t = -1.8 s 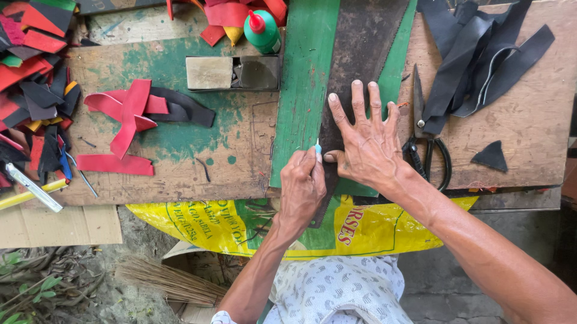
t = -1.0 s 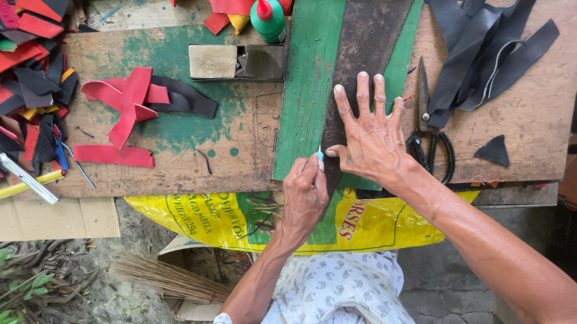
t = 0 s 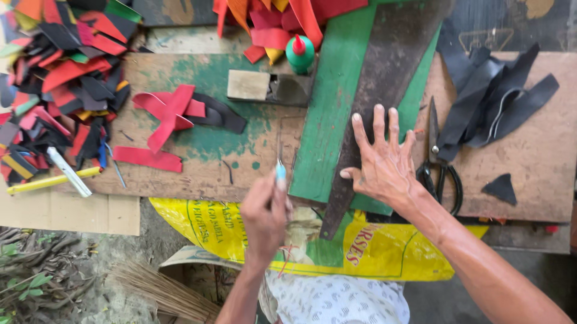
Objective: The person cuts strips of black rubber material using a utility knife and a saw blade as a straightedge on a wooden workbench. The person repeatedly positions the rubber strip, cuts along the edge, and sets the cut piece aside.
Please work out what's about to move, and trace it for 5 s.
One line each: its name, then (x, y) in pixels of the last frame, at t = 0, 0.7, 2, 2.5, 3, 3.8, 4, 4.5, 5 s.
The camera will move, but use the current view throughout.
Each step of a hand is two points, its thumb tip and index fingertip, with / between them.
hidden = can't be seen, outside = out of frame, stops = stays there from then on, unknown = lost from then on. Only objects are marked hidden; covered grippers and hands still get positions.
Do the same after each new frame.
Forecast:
light blue utility knife: (280, 176) (281, 110) (345, 134) (347, 134) (347, 137) (335, 181) (333, 191) (313, 231) (232, 195)
handsaw blade: (383, 90) (386, 78) (387, 72) (388, 71) (388, 72) (385, 77) (387, 78) (387, 77) (351, 86)
left hand: (281, 187)/(283, 174) (281, 113)/(279, 104) (340, 142)/(342, 133) (342, 140)/(344, 134) (340, 145)/(341, 145) (330, 191)/(333, 181) (329, 200)/(332, 190) (318, 225)/(313, 212) (248, 186)/(239, 169)
right hand: (345, 176)/(357, 116) (343, 170)/(357, 110) (348, 167)/(354, 109) (347, 167)/(355, 109) (349, 166)/(356, 109) (346, 167)/(355, 109) (347, 165)/(357, 107) (343, 164)/(357, 111) (351, 139)/(372, 102)

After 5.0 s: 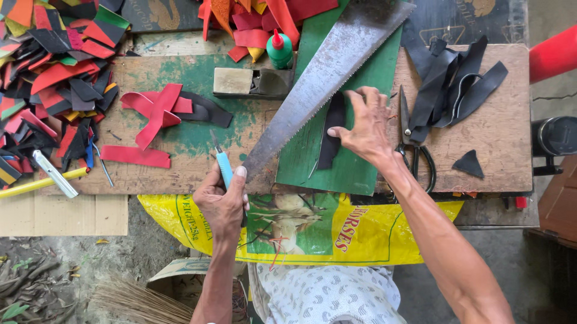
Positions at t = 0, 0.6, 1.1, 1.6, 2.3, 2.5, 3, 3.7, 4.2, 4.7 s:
light blue utility knife: (225, 169) (279, 167) (269, 174) (269, 174) (269, 174) (269, 174) (269, 174) (263, 137) (233, 159) (217, 149)
handsaw blade: (329, 72) (349, 70) (348, 61) (348, 61) (348, 61) (348, 61) (348, 61) (348, 61) (342, 57) (331, 59)
black rubber strip: (334, 129) (359, 180) (339, 194) (336, 185) (424, 90) stops
black rubber strip: (207, 105) (207, 105) (207, 105) (207, 105) (207, 105) (199, 97) (188, 91) (388, 142) (367, 128) (350, 156)
left hand: (240, 172)/(231, 158) (284, 179)/(272, 162) (322, 157)/(317, 143) (314, 189)/(320, 187) (220, 137)/(221, 121) (224, 120)/(232, 102) (166, 130)/(154, 125) (263, 151)/(258, 145) (258, 154)/(252, 142) (241, 141)/(240, 134)
right hand: (334, 132)/(350, 97) (359, 165)/(359, 146) (338, 177)/(339, 158) (341, 169)/(348, 150) (436, 110)/(452, 89) (383, 141)/(398, 116) (379, 153)/(383, 139) (390, 150)/(396, 133) (372, 149)/(370, 134) (352, 168)/(355, 151)

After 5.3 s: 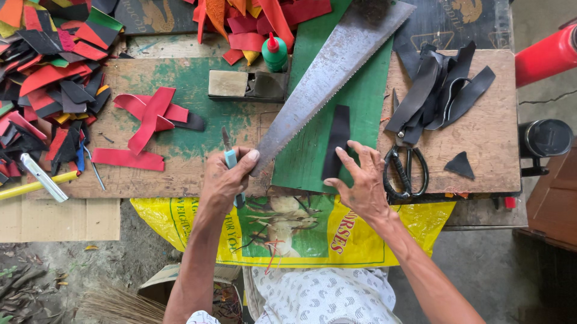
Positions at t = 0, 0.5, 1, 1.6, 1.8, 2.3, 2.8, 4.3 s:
light blue utility knife: (232, 163) (276, 223) (287, 215) (290, 211) (290, 212) (289, 212) (289, 211) (273, 193)
handsaw blade: (335, 70) (347, 92) (348, 89) (350, 89) (349, 90) (349, 91) (352, 86) (352, 79)
left hand: (254, 155)/(258, 159) (297, 213)/(301, 213) (306, 209)/(306, 202) (310, 207)/(310, 201) (310, 207)/(310, 202) (309, 207)/(310, 202) (309, 206)/(309, 202) (277, 194)/(276, 177)
right hand: (326, 184)/(338, 150) (351, 145)/(358, 130) (328, 140)/(333, 111) (333, 135)/(338, 107) (334, 135)/(338, 107) (333, 134)/(337, 108) (323, 160)/(329, 115) (322, 165)/(329, 111)

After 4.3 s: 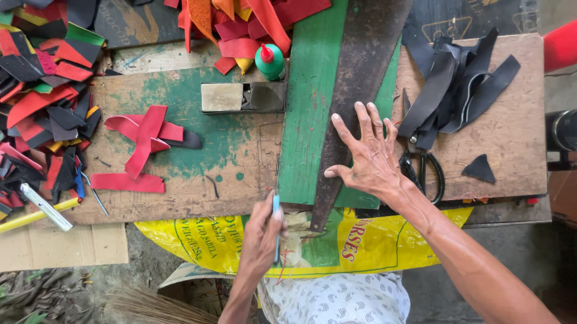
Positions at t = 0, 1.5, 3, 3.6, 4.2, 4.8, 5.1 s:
light blue utility knife: (276, 212) (318, 131) (320, 158) (319, 172) (316, 193) (311, 187) (317, 162)
handsaw blade: (360, 79) (358, 85) (355, 87) stops
left hand: (280, 211)/(279, 190) (321, 137)/(322, 129) (320, 166)/(321, 156) (317, 181)/(319, 172) (314, 205)/(316, 194) (309, 196)/(309, 185) (316, 169)/(316, 159)

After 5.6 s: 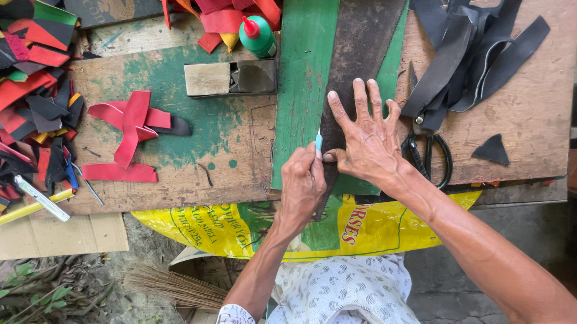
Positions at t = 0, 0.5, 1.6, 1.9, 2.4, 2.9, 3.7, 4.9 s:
light blue utility knife: (318, 145) (309, 203) (317, 145) (317, 154) (281, 199) (317, 144) (311, 178) (218, 130)
handsaw blade: (359, 59) (357, 61) (359, 59) (357, 59) (357, 59) (361, 55) (360, 57) (365, 47)
left hand: (317, 156)/(320, 151) (307, 217)/(311, 200) (316, 155)/(319, 150) (315, 166)/(317, 162) (285, 206)/(286, 201) (317, 150)/(317, 140) (310, 188)/(312, 178) (232, 127)/(226, 126)

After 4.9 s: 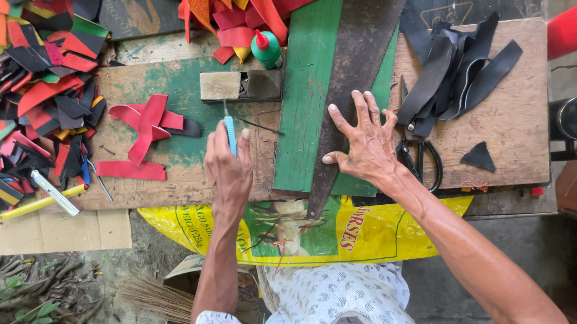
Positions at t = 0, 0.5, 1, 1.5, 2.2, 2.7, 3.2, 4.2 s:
light blue utility knife: (230, 135) (320, 127) (321, 124) (321, 124) (319, 127) (320, 123) (321, 121) (316, 107)
left hand: (243, 132)/(238, 132) (321, 133)/(324, 127) (323, 128)/(326, 124) (322, 132)/(323, 133) (318, 134)/(319, 130) (320, 128)/(321, 126) (320, 127)/(321, 130) (320, 108)/(318, 102)
right hand: (327, 162)/(331, 109) (334, 155)/(333, 106) (334, 153)/(333, 104) (338, 151)/(332, 103) (332, 153)/(331, 104) (333, 153)/(331, 104) (336, 152)/(331, 103) (331, 152)/(333, 100)

